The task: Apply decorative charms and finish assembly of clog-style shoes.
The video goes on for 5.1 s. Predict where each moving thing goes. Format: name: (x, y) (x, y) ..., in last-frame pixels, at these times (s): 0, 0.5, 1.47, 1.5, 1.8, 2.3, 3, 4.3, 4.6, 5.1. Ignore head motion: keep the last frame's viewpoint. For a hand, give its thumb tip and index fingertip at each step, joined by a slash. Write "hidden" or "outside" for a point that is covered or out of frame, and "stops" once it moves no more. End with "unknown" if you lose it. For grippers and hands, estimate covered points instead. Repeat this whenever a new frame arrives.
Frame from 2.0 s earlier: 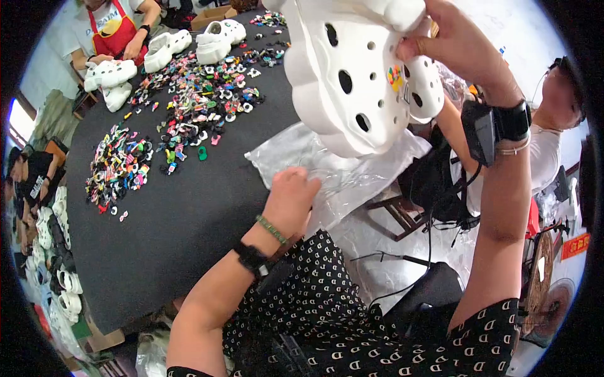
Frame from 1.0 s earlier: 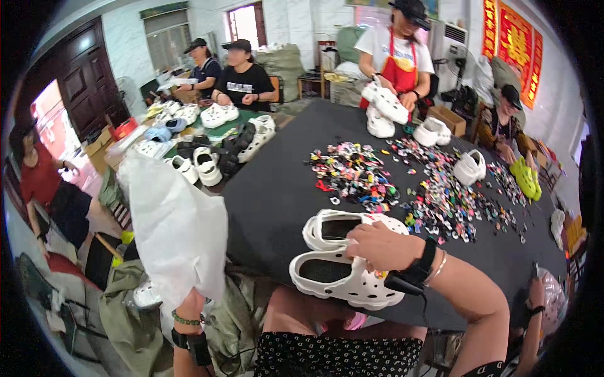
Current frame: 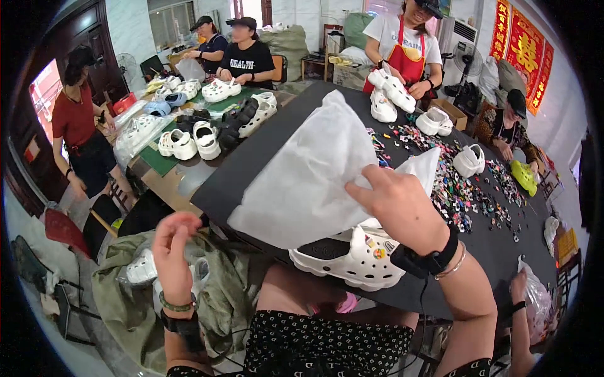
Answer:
white translucent shoe bag: (316, 179) (331, 204) (291, 243) (287, 240) (288, 227) (296, 255) (315, 279) (302, 200) (330, 180) (309, 175)
left hand: (187, 233)/(189, 220) (347, 276)/(320, 220) (282, 251)/(292, 230) (275, 243)/(289, 225) (280, 261)/(292, 223) (269, 250)/(274, 233) (314, 279)/(308, 252) (281, 207)/(283, 184) (308, 183)/(320, 165) (289, 179)/(298, 157)
right hand: (367, 202)/(347, 187) (341, 228)/(336, 197) (330, 279)/(316, 237) (321, 281)/(307, 241) (311, 275)/(305, 231) (356, 261)/(355, 241) (322, 297)/(325, 249) (377, 256)/(376, 245) (381, 237)/(380, 229) (344, 220)/(346, 212)

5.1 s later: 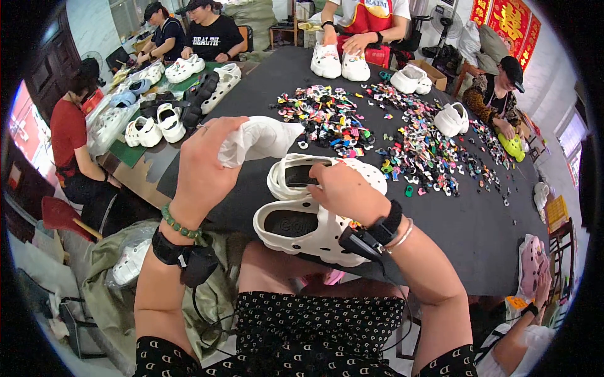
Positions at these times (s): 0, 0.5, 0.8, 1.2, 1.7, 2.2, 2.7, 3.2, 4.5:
white clog with cartoon figure charm: (316, 174) (316, 174) (316, 174) (316, 174) (343, 178) (341, 180) (335, 177) (329, 180) (329, 180)
white translucent shoe bag: (260, 139) (295, 162) (304, 168) (320, 174) (315, 176) stops
left hand: (241, 147)/(246, 121) (281, 162)/(292, 140) (292, 170)/(297, 159) (319, 174)/(308, 165) (310, 192)/(310, 174) (308, 178)/(313, 175) (298, 186)/(313, 161) (316, 232)/(309, 228) (332, 236)/(339, 212)
right hand: (314, 187)/(316, 177) (301, 218)/(307, 211) (301, 223)/(307, 220) (345, 216)/(342, 205) (374, 206)/(383, 178) (376, 207)/(382, 183) (376, 202)/(381, 178) (404, 222)/(405, 209) (409, 211)/(408, 203)

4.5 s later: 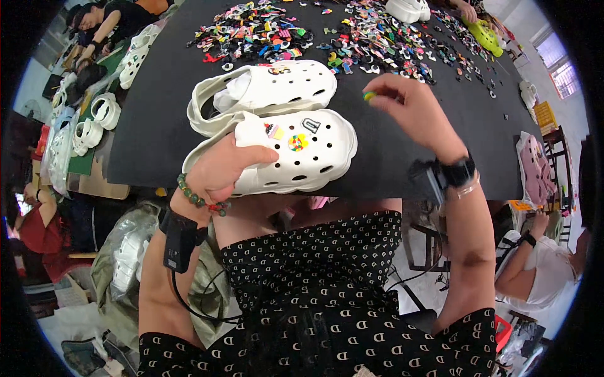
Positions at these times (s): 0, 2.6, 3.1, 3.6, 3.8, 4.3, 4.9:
white clog with cupcake and lollipop charms: (278, 151) (261, 159) (274, 157) (272, 155) (276, 155) (259, 151) (268, 152)
pineapple charm: (369, 96) (292, 170) (296, 169) (294, 171) (280, 159) stops
left hand: (276, 158)/(283, 126) (293, 164)/(298, 146) (293, 164)/(297, 151) (283, 159)/(283, 141) (283, 149)/(277, 134) (248, 152)/(233, 150) (243, 96)/(227, 76)
right hand: (374, 104)/(370, 94) (308, 165)/(287, 120) (312, 164)/(292, 122) (313, 171)/(302, 118) (320, 176)/(311, 119) (300, 181)/(300, 119) (348, 144)/(345, 118)

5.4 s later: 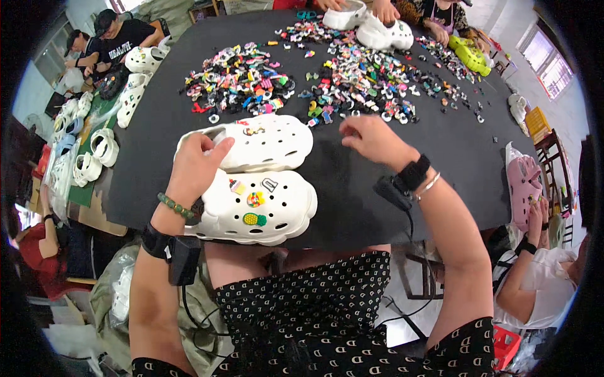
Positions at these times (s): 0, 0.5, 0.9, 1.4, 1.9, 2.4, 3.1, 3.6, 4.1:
small green charm: hidden hidden (321, 90) (290, 124) (287, 133) (295, 139) (296, 138) (294, 137) (289, 143)
left hand: (230, 142)/(209, 153) (234, 140)/(221, 140) (251, 139)/(235, 141) (250, 142)/(234, 140) (253, 141)/(233, 148) (252, 146)/(238, 147) (257, 146)/(237, 154) (251, 144)/(239, 148) (253, 144)/(234, 151)
right hand: (345, 141)/(344, 133) (328, 121)/(320, 112) (327, 97)/(324, 92) (295, 126)/(292, 118) (287, 132)/(287, 125) (290, 141)/(274, 110) (290, 140)/(292, 118) (289, 137)/(287, 122) (286, 145)/(287, 120)

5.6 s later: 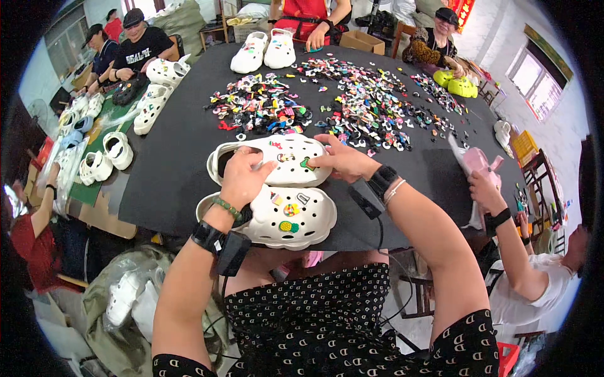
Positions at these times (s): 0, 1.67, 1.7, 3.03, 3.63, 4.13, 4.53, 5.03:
white clog with cupcake and lollipop charms: (276, 218) (283, 204) (282, 205) (140, 133) stops
white clog with cartoon figure charm: (278, 160) (294, 149) (293, 150) (147, 109) stops
pineapple charm: (289, 227) (292, 212) (292, 212) hidden hidden hidden hidden hidden
bagged white clogs with colorful charms: hidden (121, 323) (121, 323) (121, 323) (132, 317) (106, 312) (98, 200) (249, 189)
left hand: (273, 166)/(265, 162) (240, 187)/(233, 180) (239, 189)/(232, 182) (116, 257)/(110, 252) (123, 290)/(117, 297) (81, 331)/(79, 328) (57, 208)/(54, 199) (267, 222)/(258, 227)
right hand: (309, 164)/(313, 140) (347, 207)/(343, 193) (348, 207)/(343, 194) (346, 202)/(343, 191) (355, 200)/(350, 188) (351, 209)/(345, 197) (340, 214)/(339, 201) (299, 249)/(311, 155)

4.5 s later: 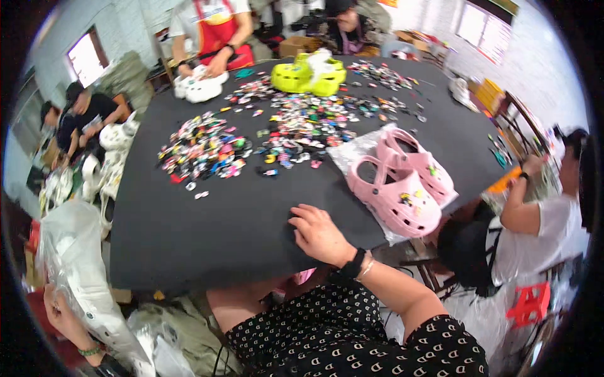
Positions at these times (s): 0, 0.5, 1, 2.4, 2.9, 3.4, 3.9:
bagged white clogs with colorful charms: (85, 278) (195, 241) (180, 248) hidden hidden hidden hidden
left hand: (56, 291)/(52, 284) (220, 266)/(211, 274) (199, 286)/(192, 286) outside/(135, 376) (185, 337)/(159, 331) (167, 350)/(153, 350) (149, 325)/(137, 332)
right hand: (300, 233)/(295, 221) (258, 283)/(236, 197) (220, 281)/(201, 264) (280, 144)/(278, 138) (328, 108)/(325, 103) unknown

